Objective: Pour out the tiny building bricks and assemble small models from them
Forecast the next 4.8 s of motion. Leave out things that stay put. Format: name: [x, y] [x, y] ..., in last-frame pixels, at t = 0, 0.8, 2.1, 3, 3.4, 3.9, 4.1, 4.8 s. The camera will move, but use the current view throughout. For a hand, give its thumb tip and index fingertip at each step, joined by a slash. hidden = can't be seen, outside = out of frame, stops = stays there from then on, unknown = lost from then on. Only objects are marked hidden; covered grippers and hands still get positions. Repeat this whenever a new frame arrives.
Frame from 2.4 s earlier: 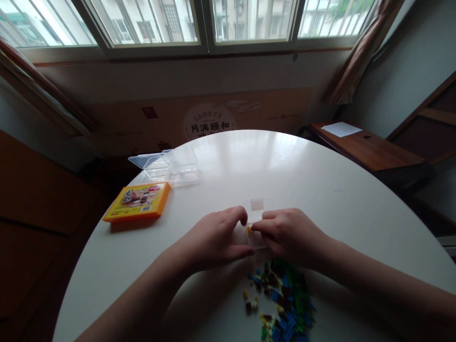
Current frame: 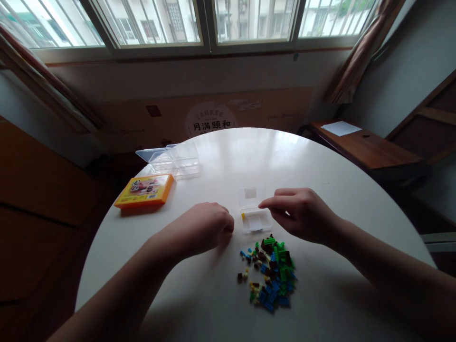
left hand: [222, 233]/[226, 242] [225, 238]/[222, 243] [251, 283]/[232, 275] [250, 273]/[226, 267] [249, 263]/[226, 261] [252, 265]/[230, 261] [253, 264]/[231, 259] [242, 245]/[220, 246]
right hand: [273, 209]/[261, 212] [274, 226]/[260, 231] [287, 297]/[283, 307] [290, 291]/[296, 303] [298, 285]/[297, 301] [291, 261]/[282, 272] [287, 259]/[276, 266] [279, 291]/[295, 298]

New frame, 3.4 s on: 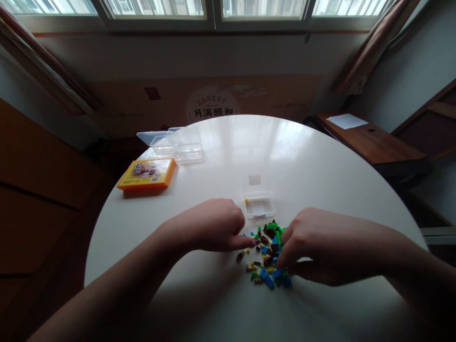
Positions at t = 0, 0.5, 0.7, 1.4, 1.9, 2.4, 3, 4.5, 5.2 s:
left hand: [251, 245]/[228, 242] [253, 247]/[232, 242] [254, 246]/[233, 241] [244, 228]/[222, 228] [241, 193]/[214, 207] [238, 202]/[213, 211] [237, 207]/[216, 215] [246, 206]/[229, 214] [246, 207]/[232, 214]
right hand: [298, 265]/[296, 279] [291, 244]/[282, 253] [288, 242]/[276, 248] [279, 270]/[294, 277] [279, 274]/[293, 278] [282, 259]/[292, 268] [281, 270]/[294, 277] [260, 203]/[262, 208] [264, 201]/[256, 205]

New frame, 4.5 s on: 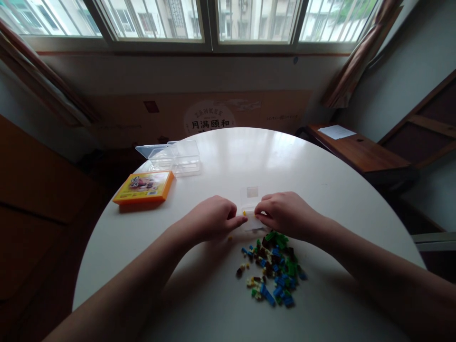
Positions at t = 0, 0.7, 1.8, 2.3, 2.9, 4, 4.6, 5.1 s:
tiny yellow brick: hidden [254, 213] [247, 213] stops
left hand: [246, 219]/[228, 227] [245, 219]/[232, 227] [246, 230]/[233, 229] [246, 230]/[233, 228] [245, 229]/[233, 229] [223, 234]/[223, 243] [223, 231]/[223, 238] [230, 228]/[235, 226]
right hand: [260, 215]/[261, 220] [263, 213]/[255, 217] [255, 217]/[250, 220] [253, 218]/[251, 222] [253, 217]/[251, 221] [263, 203]/[256, 203] [258, 216]/[251, 217] [261, 220]/[253, 221]

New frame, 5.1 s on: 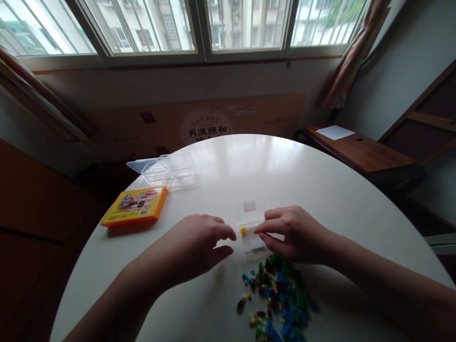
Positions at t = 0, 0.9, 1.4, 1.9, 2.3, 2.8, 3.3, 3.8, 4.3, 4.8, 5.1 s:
left hand: [229, 251]/[235, 248] [242, 261]/[247, 251] [251, 258]/[248, 250] [251, 260]/[248, 250] [235, 235]/[226, 240] [244, 234]/[243, 229] [247, 233]/[243, 233] stops
right hand: [264, 240]/[255, 241] [264, 244]/[268, 250] [264, 243]/[274, 249] [263, 243]/[274, 248] [264, 243]/[275, 250] [264, 245]/[263, 248] [258, 252]/[253, 251] [257, 251]/[251, 252] [256, 250]/[249, 251] [258, 252]/[250, 250] [257, 245]/[256, 246]

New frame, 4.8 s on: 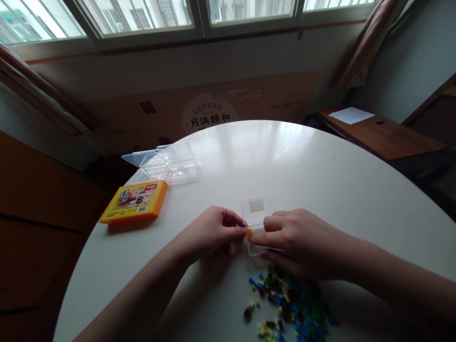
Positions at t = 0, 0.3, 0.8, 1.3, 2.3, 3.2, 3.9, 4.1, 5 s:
left hand: [250, 233]/[249, 233] [251, 234]/[250, 234] [253, 233]/[249, 235] [254, 233]/[250, 234] [254, 233]/[249, 234] [254, 233]/[250, 234] [253, 233]/[249, 235] [254, 233]/[248, 234] [226, 238]/[224, 244]
right hand: [266, 255]/[256, 251] [265, 246]/[263, 246] [262, 242]/[260, 243] [263, 242]/[258, 241] [263, 241]/[258, 240] [264, 244]/[254, 242] [265, 242]/[259, 241] [265, 242]/[260, 241] [264, 242]/[264, 244]

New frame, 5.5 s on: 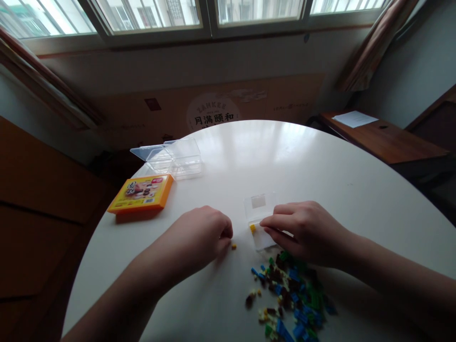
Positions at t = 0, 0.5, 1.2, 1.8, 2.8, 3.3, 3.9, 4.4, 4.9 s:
tiny yellow brick: [234, 246] [245, 239] [266, 227] [271, 229] [264, 230] [263, 229] [259, 229] stops
left hand: [228, 241]/[231, 247] [238, 238]/[238, 248] [274, 234]/[269, 234] [272, 232]/[266, 233] [256, 244]/[248, 234] stops
right hand: [269, 231]/[265, 233] [271, 233]/[263, 233] [276, 235]/[267, 232] [279, 234]/[273, 233] [269, 229]/[264, 233] [271, 231]/[263, 233] [265, 229]/[261, 233] [266, 228]/[262, 233] [266, 225]/[264, 231]

